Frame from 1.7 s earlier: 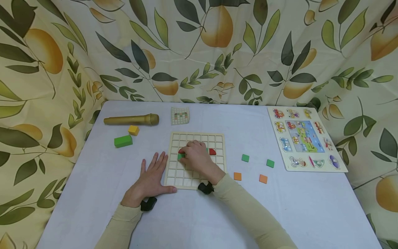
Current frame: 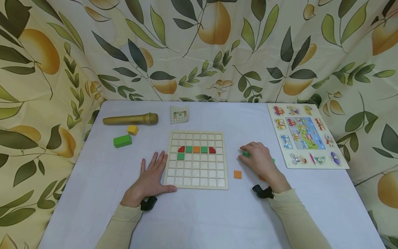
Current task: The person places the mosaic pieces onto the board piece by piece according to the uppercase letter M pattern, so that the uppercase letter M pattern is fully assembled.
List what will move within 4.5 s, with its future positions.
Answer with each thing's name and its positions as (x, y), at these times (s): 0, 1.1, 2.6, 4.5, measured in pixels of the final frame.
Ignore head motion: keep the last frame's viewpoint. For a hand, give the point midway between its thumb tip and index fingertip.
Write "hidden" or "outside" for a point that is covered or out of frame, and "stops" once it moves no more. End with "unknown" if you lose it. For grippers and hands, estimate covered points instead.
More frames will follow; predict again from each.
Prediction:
green square mosaic tile: (246, 154) (238, 154) (197, 156) (196, 157)
right hand: (246, 153) (244, 155) (204, 156) (245, 157)

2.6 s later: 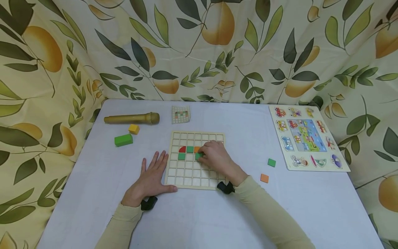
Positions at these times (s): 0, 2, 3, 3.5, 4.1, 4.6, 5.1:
green square mosaic tile: (272, 163) (272, 163) (272, 162) (269, 161) (245, 155) (224, 156) (215, 156)
right hand: (205, 157) (247, 158) (276, 162) (274, 162) (250, 156) (229, 157) (220, 157)

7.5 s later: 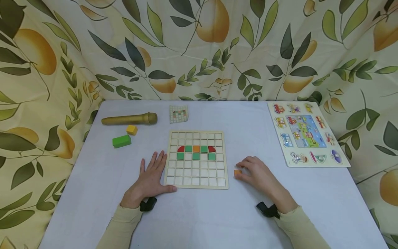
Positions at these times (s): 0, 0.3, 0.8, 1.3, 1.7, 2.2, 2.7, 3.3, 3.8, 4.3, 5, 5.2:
orange square mosaic tile: (237, 174) (237, 173) (232, 169) (218, 166) (204, 163) (190, 162) (181, 163) stops
right hand: (242, 171) (243, 175) (238, 171) (224, 166) (209, 163) (195, 163) (188, 163) (187, 163) (199, 164) (227, 167) (266, 174) (270, 178)

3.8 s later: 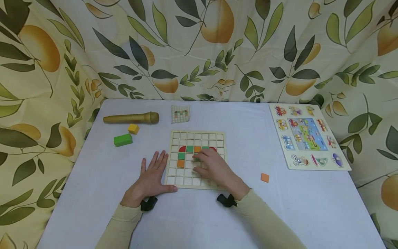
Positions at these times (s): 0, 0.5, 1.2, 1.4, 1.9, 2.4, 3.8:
orange square mosaic tile: (264, 178) (264, 178) (265, 178) (265, 178) (255, 172) (232, 167) (213, 165)
right hand: (201, 164) (228, 168) (267, 176) (271, 180) (261, 174) (238, 169) (220, 166)

